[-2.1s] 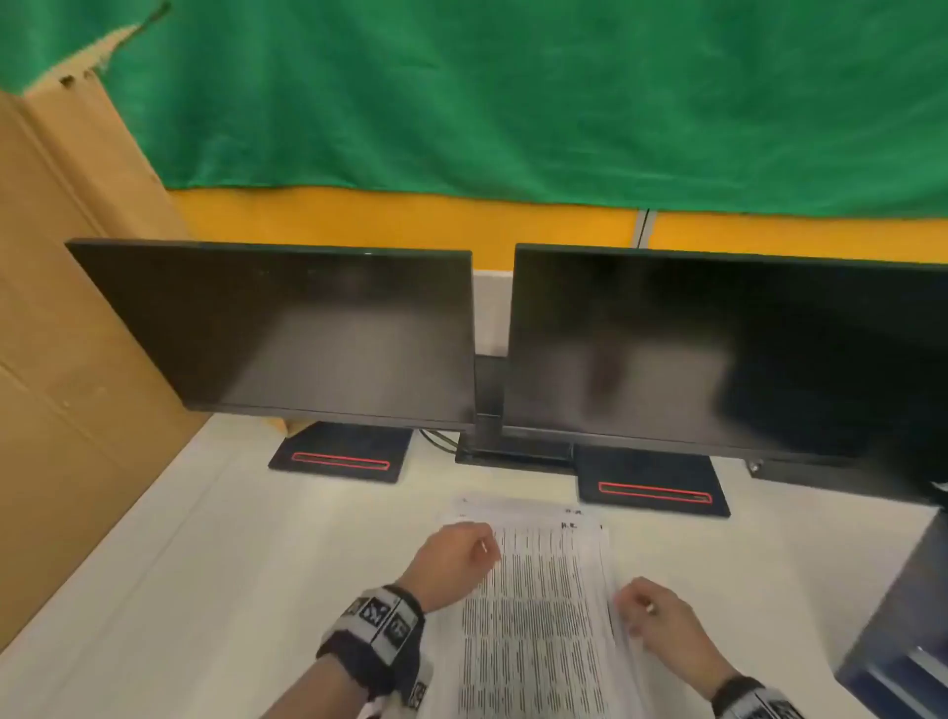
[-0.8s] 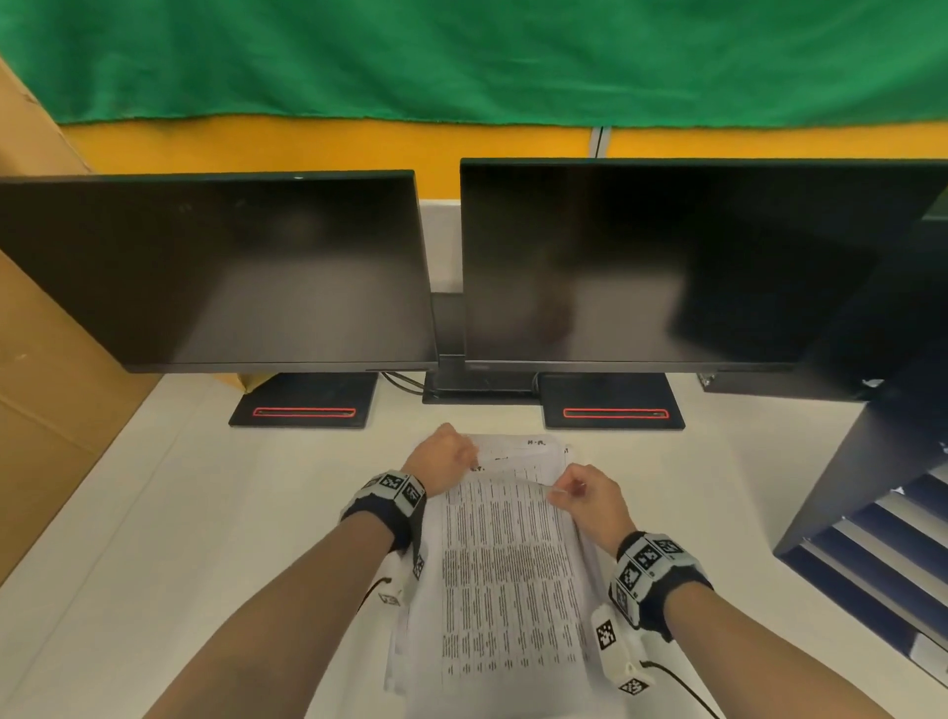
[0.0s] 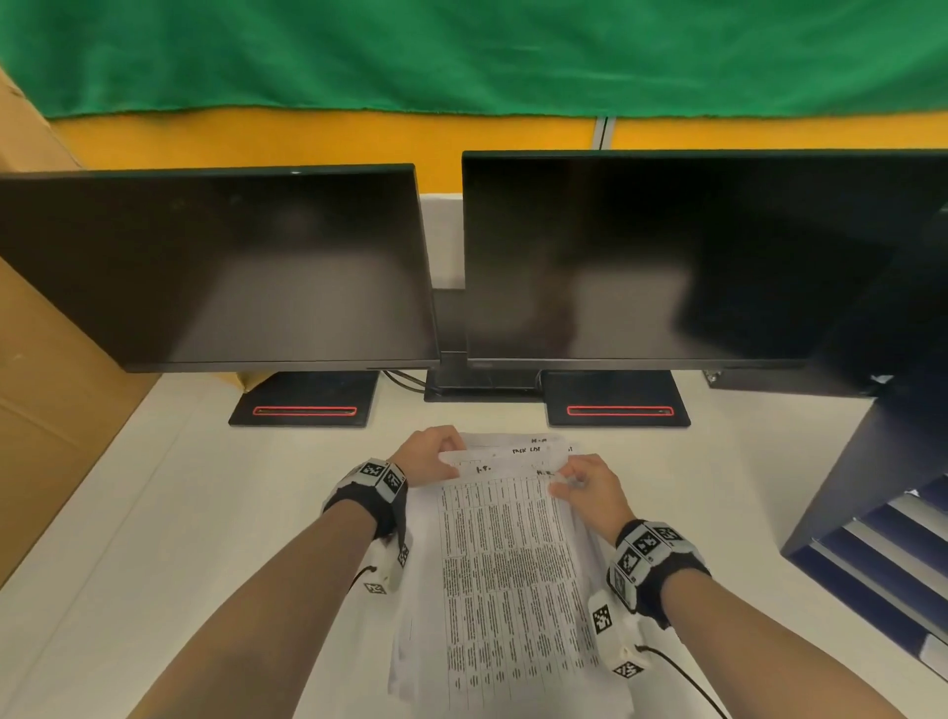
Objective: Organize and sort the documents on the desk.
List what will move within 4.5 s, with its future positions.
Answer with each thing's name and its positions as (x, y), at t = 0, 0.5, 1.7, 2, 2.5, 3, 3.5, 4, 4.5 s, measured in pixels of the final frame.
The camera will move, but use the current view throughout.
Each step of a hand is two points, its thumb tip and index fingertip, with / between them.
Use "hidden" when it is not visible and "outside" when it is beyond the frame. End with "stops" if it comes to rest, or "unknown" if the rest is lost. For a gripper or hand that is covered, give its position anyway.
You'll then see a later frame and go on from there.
stack of printed documents: (508, 575) (507, 576) (520, 605) (501, 584) (499, 582) (496, 588) stops
printed sheet: hidden hidden (445, 518) (482, 581) (488, 594) (486, 599) (486, 601) (486, 597) (486, 592)
left hand: (458, 472)/(459, 452) (469, 441)/(469, 435) (399, 388)/(407, 398) (453, 461)/(461, 467) (469, 444)/(474, 444) (477, 451)/(484, 452) (488, 452)/(483, 455) (499, 455)/(500, 463) (465, 452)/(467, 458)
right hand: (550, 488)/(553, 487) (545, 488)/(561, 491) (552, 489)/(559, 496) (552, 458)/(534, 480) (548, 503)/(540, 498) (545, 509)/(537, 505) (549, 504)/(540, 500) (548, 505)/(539, 499) (552, 496)/(541, 489)

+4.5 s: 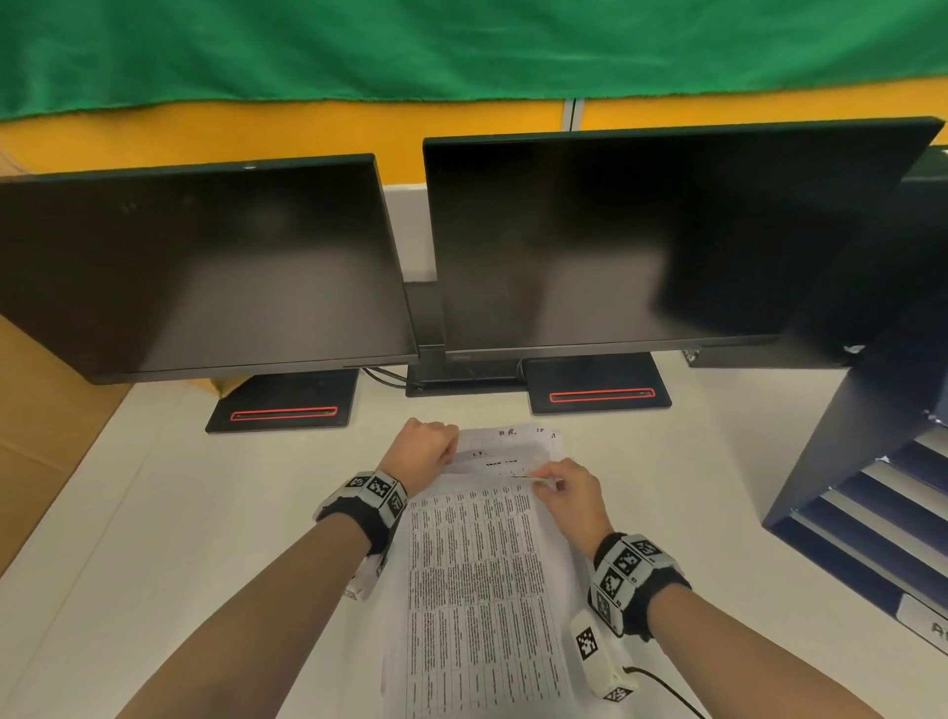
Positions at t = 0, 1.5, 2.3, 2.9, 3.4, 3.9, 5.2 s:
printed sheet: hidden hidden (478, 430) (439, 533) (482, 574) stops
left hand: (448, 445)/(450, 451) (464, 454)/(460, 461) (434, 401)/(434, 393) (375, 409)/(383, 420) (431, 449)/(435, 460) (411, 443)/(432, 446) (427, 455)/(429, 458)
right hand: (537, 484)/(526, 478) (535, 482)/(526, 479) (535, 475)/(531, 476) (547, 477)/(531, 477) (539, 497)/(532, 489) (543, 509)/(530, 500) (537, 492)/(527, 487)

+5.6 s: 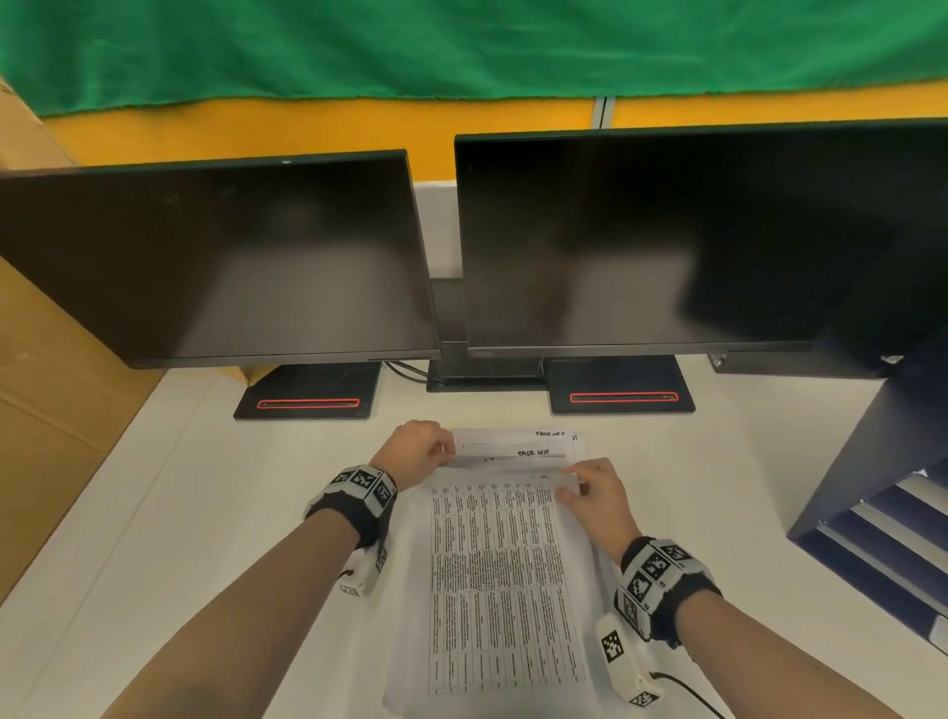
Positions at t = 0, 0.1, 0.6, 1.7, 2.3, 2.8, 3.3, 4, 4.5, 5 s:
printed sheet: hidden hidden hidden hidden hidden hidden (451, 347) (508, 569) stops
left hand: (451, 452)/(449, 455) (452, 460)/(453, 463) (448, 460)/(445, 454) (431, 450)/(436, 450) (465, 460)/(467, 455) (471, 441)/(466, 439) (363, 257)/(370, 263) (469, 460)/(470, 471) (460, 435)/(466, 433) (459, 441)/(458, 440)
right hand: (560, 491)/(556, 479) (560, 491)/(556, 481) (555, 493)/(548, 485) (549, 505)/(546, 494) (547, 502)/(543, 492) (546, 489)/(546, 485) (557, 483)/(553, 488) (552, 468)/(538, 477) (554, 508)/(543, 496) (553, 496)/(543, 485)

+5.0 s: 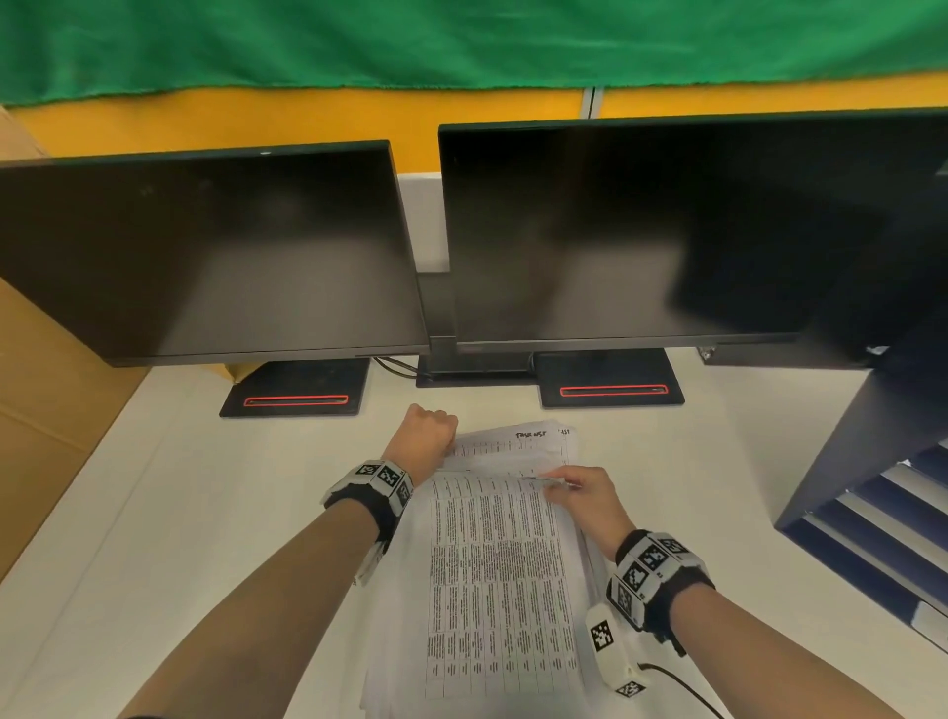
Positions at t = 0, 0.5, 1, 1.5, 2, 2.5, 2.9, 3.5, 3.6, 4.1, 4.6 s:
stack of printed documents: (492, 569) (494, 572) (499, 572) (499, 568) (489, 569) (493, 570) (494, 570) (497, 568) (495, 568) (511, 587) (501, 573)
printed sheet: hidden hidden hidden hidden hidden hidden hidden (490, 411) (470, 374) (464, 541) (511, 564)
left hand: (449, 436)/(447, 435) (459, 440)/(463, 449) (453, 450)/(473, 432) (460, 442)/(452, 444) (406, 433)/(422, 418) (437, 449)/(444, 453) (438, 431)/(435, 432) (440, 376)/(447, 365) (399, 315)/(406, 302) (399, 415)/(413, 412) (430, 422)/(441, 419)
right hand: (543, 491)/(533, 479) (552, 489)/(542, 479) (549, 494)/(539, 484) (550, 488)/(541, 479) (544, 490)/(540, 479) (554, 486)/(551, 478) (551, 493)/(547, 483) (552, 480)/(549, 469) (553, 478)/(549, 473) (563, 470)/(547, 468) (561, 497)/(549, 483)

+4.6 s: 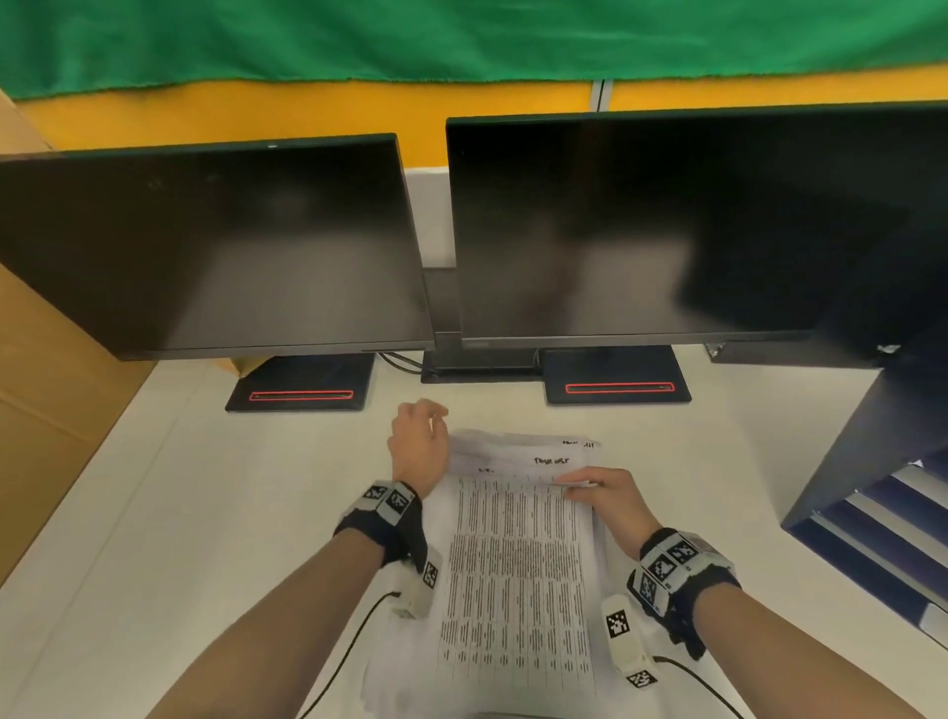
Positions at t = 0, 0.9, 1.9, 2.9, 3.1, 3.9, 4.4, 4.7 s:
stack of printed documents: (507, 571) (515, 567) (509, 575) (507, 567) (484, 573) stops
bundle of sheets marked H.R.: hidden hidden hidden hidden (522, 524) (477, 349) (487, 343) (449, 298)
left hand: (435, 418)/(446, 415) (465, 446)/(464, 446) (437, 467)/(433, 465) (421, 428)/(416, 432) (443, 432)/(420, 415) (444, 363)/(420, 346) (453, 379)/(438, 361) (381, 341)/(379, 323)
right hand: (566, 494)/(554, 480) (574, 487)/(561, 475) (569, 502)/(562, 490) (565, 477)/(566, 482) (574, 438)/(574, 438) (524, 338)/(532, 329) (548, 359)/(545, 339) (525, 337)/(538, 313)

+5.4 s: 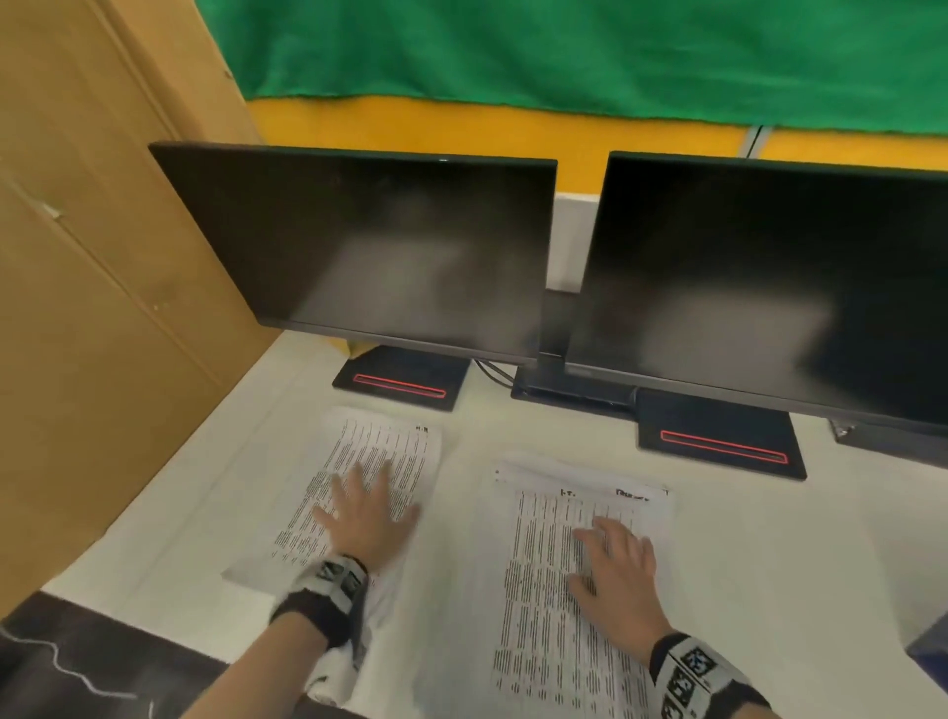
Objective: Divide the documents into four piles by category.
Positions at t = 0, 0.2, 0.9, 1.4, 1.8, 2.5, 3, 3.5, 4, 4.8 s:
stack of printed documents: (551, 593) (551, 593) (551, 593) (551, 593) (551, 593) (551, 593) (588, 616) stops
bundle of sheets marked H.R.: (353, 497) (341, 498) (279, 478) stops
printed sheet marked I.T.: (560, 590) (560, 590) (560, 590) (572, 599) (593, 600) (797, 671) (795, 661) stops
left hand: (412, 501)/(377, 457) (415, 519)/(404, 483) (495, 478)/(499, 456) (532, 488)/(533, 473) (535, 492)/(534, 469) (512, 480)/(514, 479) (539, 492)/(529, 496) (502, 490)/(506, 468) (517, 485)/(518, 470) (533, 517)/(538, 510)
right hand: (572, 570)/(570, 528) (559, 583)/(555, 536) (643, 533)/(661, 494) (638, 515)/(645, 525) (674, 568)/(681, 534) (699, 583)/(717, 557) (623, 538)/(620, 542) (629, 547)/(613, 549) (627, 539)/(620, 528) (643, 520)/(633, 532)

